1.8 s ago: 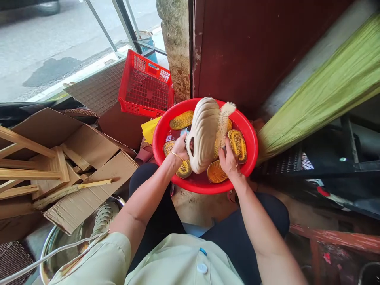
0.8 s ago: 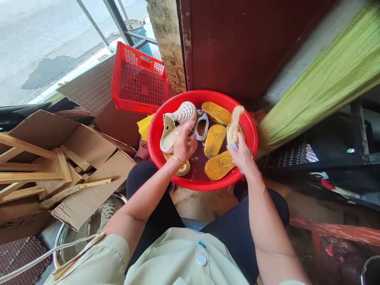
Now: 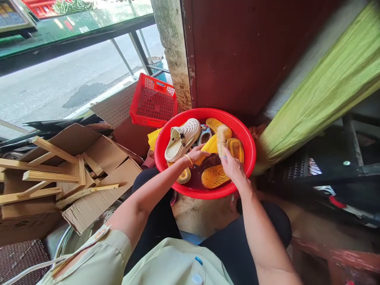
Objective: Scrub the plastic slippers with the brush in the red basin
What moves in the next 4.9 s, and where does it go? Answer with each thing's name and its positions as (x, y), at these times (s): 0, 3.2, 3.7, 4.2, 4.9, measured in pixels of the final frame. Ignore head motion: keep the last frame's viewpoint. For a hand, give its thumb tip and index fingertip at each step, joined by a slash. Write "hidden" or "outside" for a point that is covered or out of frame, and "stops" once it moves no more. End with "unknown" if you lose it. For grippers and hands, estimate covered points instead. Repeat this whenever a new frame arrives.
scrub brush with blue handle: (223, 144) (212, 151) (217, 151) (208, 164) (209, 165)
plain yellow slide slipper: (210, 146) (197, 151) (198, 144) stops
left hand: (211, 155)/(212, 147) (198, 149)/(204, 154) (197, 145)/(200, 144) unknown
right hand: (224, 159)/(224, 147) (214, 163)/(214, 154) (218, 163)/(218, 153) (211, 174)/(205, 163) (206, 167)/(204, 158)

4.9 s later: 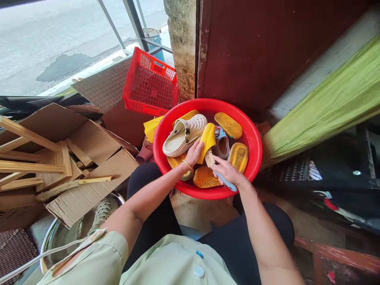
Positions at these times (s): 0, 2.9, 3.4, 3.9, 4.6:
plain yellow slide slipper: (207, 142) (203, 152) stops
left hand: (204, 144)/(206, 139) (203, 150)/(205, 149) unknown
right hand: (212, 166)/(209, 156) (209, 171)/(206, 165) (210, 176)/(207, 167) (208, 168)/(204, 162) (207, 162)/(207, 155)

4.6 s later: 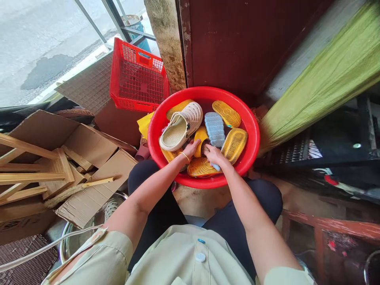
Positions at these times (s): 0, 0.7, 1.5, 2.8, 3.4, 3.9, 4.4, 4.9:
scrub brush with blue handle: (210, 155) (224, 161) (224, 139) (210, 148) (209, 154) (215, 146) (214, 148) (206, 148)
plain yellow slide slipper: (200, 141) (203, 142) (200, 153) stops
yellow cartoon slipper with teal trim: (202, 167) (202, 167) (216, 166) (189, 131) (189, 143) (192, 132) (202, 123) (199, 137)
left hand: (200, 140)/(202, 140) (205, 147)/(199, 140) (211, 179)/(217, 157) (189, 121)/(196, 127) (193, 136)/(194, 136) (183, 122)/(194, 129) (172, 116)/(197, 125) (197, 125)/(204, 128)
right hand: (205, 152)/(204, 146) (229, 171)/(222, 161) (224, 147)/(224, 137) (219, 166)/(212, 153) (223, 164)/(211, 156) (225, 155)/(216, 147) (216, 152)/(211, 141) (207, 153)/(204, 141)

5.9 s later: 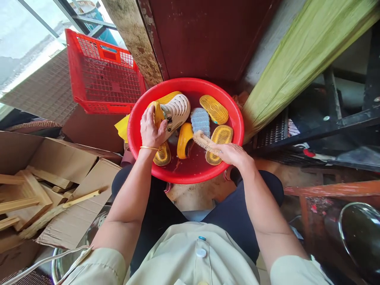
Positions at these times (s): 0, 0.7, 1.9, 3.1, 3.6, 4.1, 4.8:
scrub brush with blue handle: (210, 134) (221, 126) (199, 129) (196, 151) (198, 147) (215, 145) (186, 140)
yellow cartoon slipper with teal trim: (157, 117) (160, 127) stops
light blue child's slipper: (200, 122) (201, 120) (189, 135) (190, 129) (190, 130) (190, 130) (194, 130)
left hand: (171, 122)/(154, 104) (210, 137)/(196, 122) (190, 139)/(193, 135) (182, 129)/(188, 130) unknown

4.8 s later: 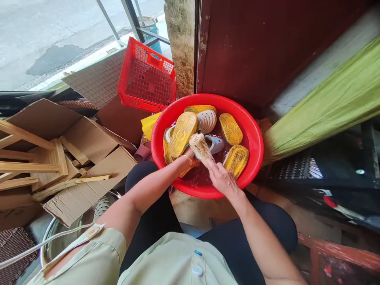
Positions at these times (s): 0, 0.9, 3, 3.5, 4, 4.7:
scrub brush with blue handle: (203, 152) (231, 143) (234, 159) (234, 158) (229, 159) (222, 160)
yellow cartoon slipper with teal trim: (230, 128) (230, 128) (224, 137) (223, 138) (222, 138) (205, 158)
light blue child's slipper: (213, 144) (211, 149) hidden (187, 114) stops
left hand: (200, 140)/(207, 146) (206, 154)/(206, 143) (214, 145)/(210, 149) unknown
right hand: (211, 170)/(207, 157) (229, 158)/(232, 146) (236, 168)/(231, 161) (232, 169)/(231, 158) unknown

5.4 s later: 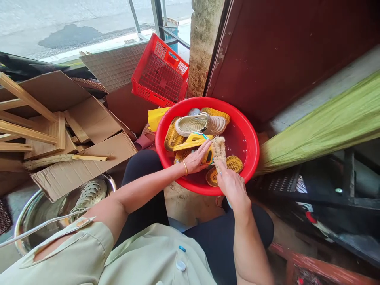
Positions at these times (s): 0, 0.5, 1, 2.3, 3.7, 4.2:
scrub brush with blue handle: (220, 156) (230, 164) (211, 161) (224, 156) (215, 144) (206, 153)
cream plastic clog: (200, 125) (200, 125) (200, 125) (203, 128) (204, 138) hidden
yellow cartoon slipper with teal trim: (208, 155) (215, 156) (218, 156) (229, 142) stops
left hand: (210, 165)/(211, 143) (209, 167)/(211, 148) (206, 171)/(207, 155) (200, 136)/(202, 138) (207, 138)/(206, 142) unknown
right hand: (221, 175)/(218, 161) (232, 179)/(230, 168) (218, 177)/(214, 164) (225, 169)/(226, 158) (216, 163)/(217, 151) (207, 171)/(206, 158)

